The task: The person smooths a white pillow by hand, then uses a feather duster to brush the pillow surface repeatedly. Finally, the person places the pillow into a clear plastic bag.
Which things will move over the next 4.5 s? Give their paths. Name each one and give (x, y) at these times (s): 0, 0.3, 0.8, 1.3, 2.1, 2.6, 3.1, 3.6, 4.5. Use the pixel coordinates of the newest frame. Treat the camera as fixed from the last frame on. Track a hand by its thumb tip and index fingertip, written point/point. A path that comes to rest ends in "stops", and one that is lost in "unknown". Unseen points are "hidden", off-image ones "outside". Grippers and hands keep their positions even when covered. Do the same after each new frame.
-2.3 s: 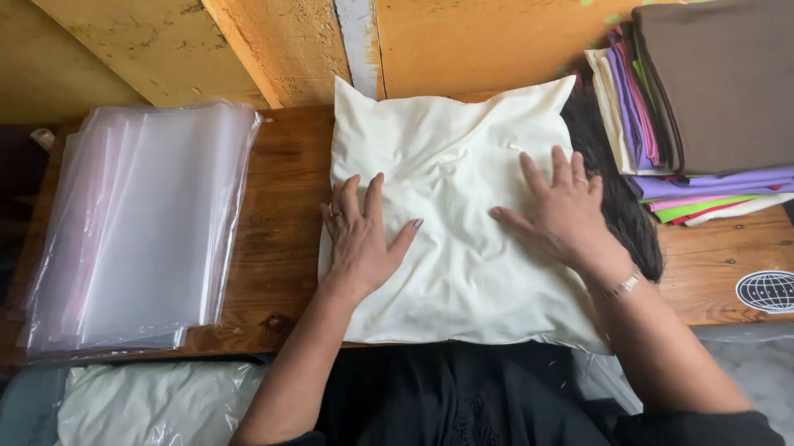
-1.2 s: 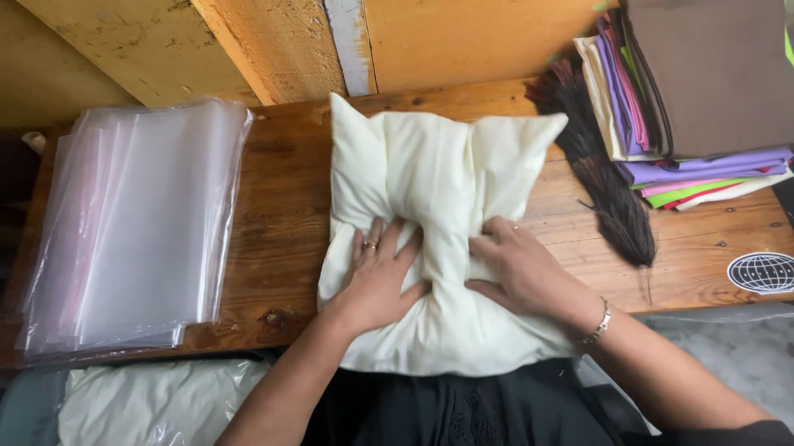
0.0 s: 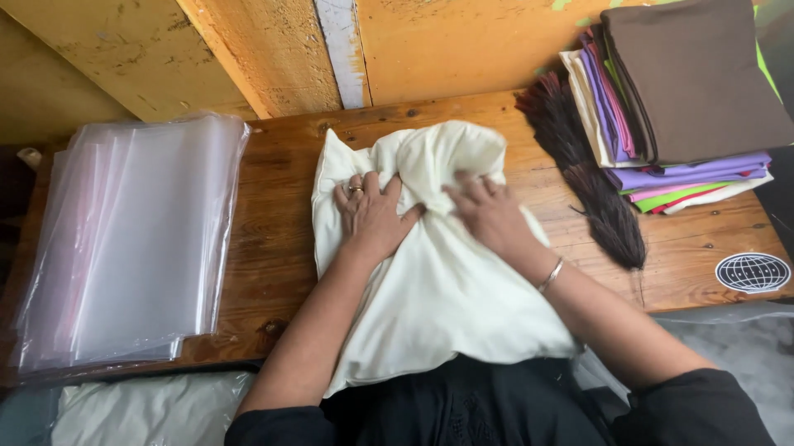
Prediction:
white square pillow: (434, 254) (422, 230) (455, 220) (442, 229) (436, 227) (439, 217) (431, 205) (421, 197) (424, 223)
left hand: (423, 209)/(396, 190) (381, 184)/(366, 192) (357, 257)/(337, 251) (436, 217)/(417, 177) (390, 198)/(370, 189) (450, 255)/(431, 207) (404, 227)/(393, 215) (453, 268)/(443, 216) (404, 242)/(403, 235)
right hand: (454, 216)/(442, 188) (490, 253)/(520, 175) (538, 147)/(543, 113) (466, 187)/(477, 146) (470, 194)/(476, 161) (457, 293)/(450, 242) (488, 240)/(484, 224) (442, 268)/(426, 228) (467, 215)/(465, 188)

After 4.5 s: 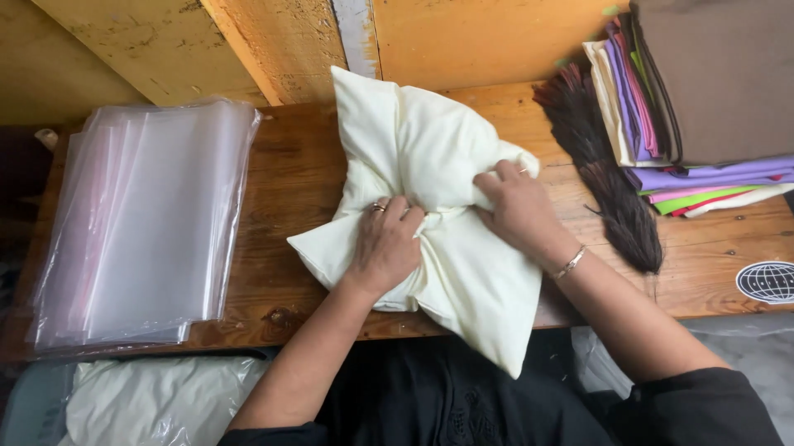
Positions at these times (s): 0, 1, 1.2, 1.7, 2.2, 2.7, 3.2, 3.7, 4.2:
white square pillow: (434, 217) (428, 236) (432, 234) (438, 236) (422, 256) (425, 257) (448, 232) (386, 208) (395, 214)
left hand: (413, 235)/(413, 229) (418, 232)/(382, 177) (405, 223)/(399, 214) (383, 218)/(376, 194) (408, 187)/(388, 124) (416, 195)/(384, 150) (405, 203)/(359, 161) (424, 214)/(407, 165) (424, 237)/(418, 225)
right hand: (479, 211)/(478, 183) (438, 261)/(440, 187) (446, 233)/(433, 172) (472, 229)/(496, 208) (397, 226)/(425, 154) (408, 201)/(415, 157) (495, 199)/(518, 136) (520, 204)/(528, 175) (461, 207)/(471, 204)

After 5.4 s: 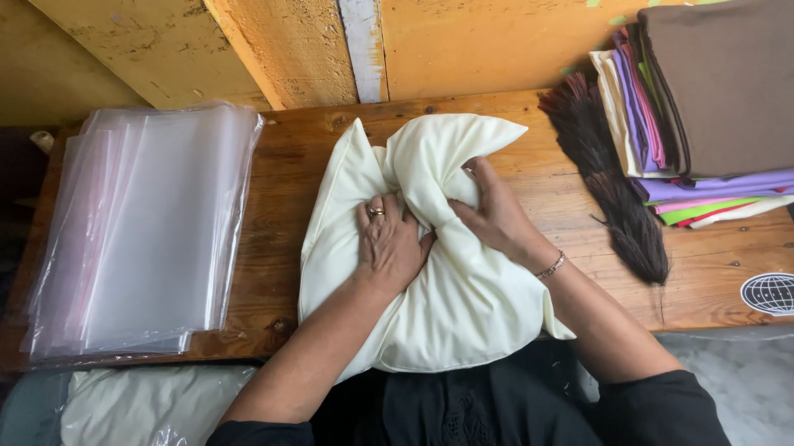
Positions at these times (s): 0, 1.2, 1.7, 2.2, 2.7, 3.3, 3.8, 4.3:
white square pillow: (424, 248) (438, 248) (426, 244) (408, 242) (415, 249) (411, 252) (414, 252) (439, 253)
left hand: (436, 232)/(410, 209) (445, 229)/(423, 175) (404, 224)/(394, 186) (439, 182)/(435, 173) (442, 191)/(447, 200) (428, 189)/(423, 167) (417, 170)/(404, 158) (415, 197)/(409, 165)
right hand: (449, 203)/(453, 162) (513, 202)/(520, 189) (525, 154)/(524, 178) (461, 200)/(466, 186) (475, 184)/(474, 167) (461, 195)/(468, 184) (462, 218)/(460, 194) (528, 181)/(562, 140)

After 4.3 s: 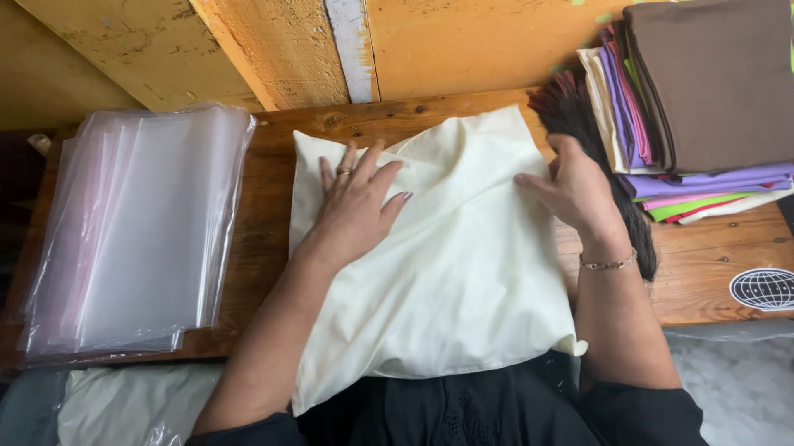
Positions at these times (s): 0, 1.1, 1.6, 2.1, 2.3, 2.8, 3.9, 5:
white square pillow: (431, 254) (441, 244) (429, 245) (429, 231) (431, 222) (440, 226) (407, 228) (443, 255)
dark feather duster: (595, 167) (595, 167) (595, 167) (595, 167) (595, 167) (595, 167) (598, 184) (488, 154)
left hand: (406, 198)/(400, 166) (400, 206)/(376, 151) (442, 261)/(416, 212) (420, 203)/(417, 167) (423, 206)/(421, 168) (435, 263)/(410, 212) (436, 288)/(419, 231) (396, 203)/(394, 180)
right hand: (519, 182)/(552, 141) (478, 206)/(495, 150) (454, 280)/(448, 229) (422, 232)/(420, 199) (458, 176)/(464, 145) (500, 172)/(515, 147) (634, 242)/(625, 238) (558, 217)/(565, 214)

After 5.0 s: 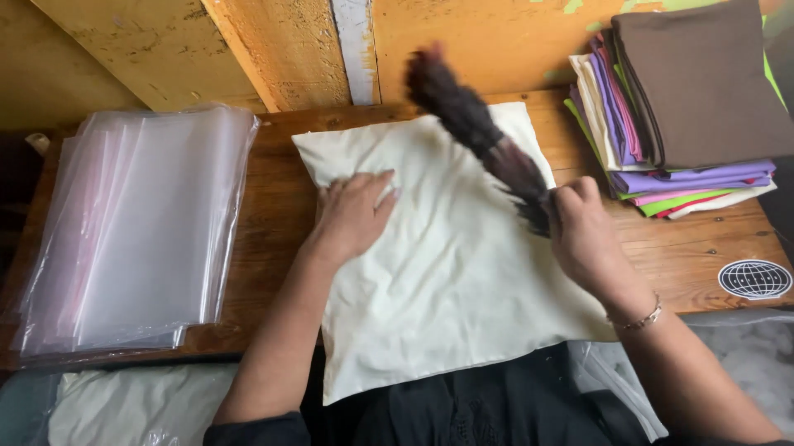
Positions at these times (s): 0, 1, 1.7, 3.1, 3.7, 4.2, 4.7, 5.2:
white square pillow: (440, 248) (454, 218) (464, 237) (464, 222) (470, 243) (456, 227) (445, 239) (444, 238)
dark feather duster: (486, 142) (557, 152) (532, 157) (546, 163) (532, 150) (588, 164) (544, 171) (411, 199)
left hand: (395, 196)/(392, 175) (400, 213)/(368, 199) (427, 227)/(387, 206) (425, 209)/(397, 175) (425, 208)/(383, 180) (386, 192)/(372, 186) (404, 260)/(361, 248) (401, 218)/(377, 194)
right hand: (550, 210)/(557, 207) (605, 220)/(599, 177) (584, 246)/(571, 201) (599, 233)/(590, 203) (594, 215)/(581, 189) (618, 238)/(620, 198) (605, 245)/(593, 213) (496, 255)/(474, 222)

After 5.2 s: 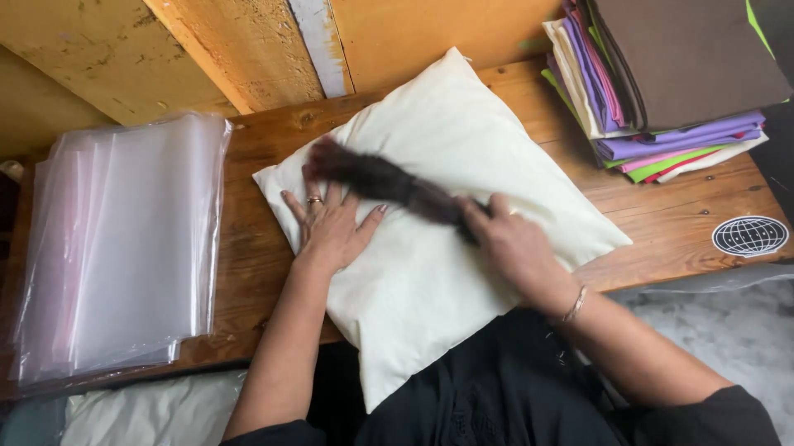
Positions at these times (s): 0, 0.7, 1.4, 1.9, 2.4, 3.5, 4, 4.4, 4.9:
white square pillow: (432, 223) (450, 203) (467, 235) (447, 242) (445, 240) (429, 210) (440, 212) (457, 226) (455, 222)
dark feather duster: (395, 186) (491, 119) (543, 139) (504, 147) (449, 174) (375, 218) (452, 121) (481, 113) (430, 172)
left hand: (385, 208)/(360, 184) (397, 205)/(356, 211) (396, 213)/(379, 183) (387, 212)/(357, 177) (390, 213)/(360, 177) (345, 192)/(294, 161) (413, 228)/(371, 187) (409, 258)/(381, 234) (393, 182)/(367, 147)
right hand: (486, 235)/(461, 203) (561, 180)/(544, 150) (609, 202)/(595, 169) (577, 215)/(564, 176) (533, 229)/(517, 198) (449, 266)/(418, 223) (530, 201)/(509, 164) (548, 157)/(533, 136) (514, 229)/(496, 205)

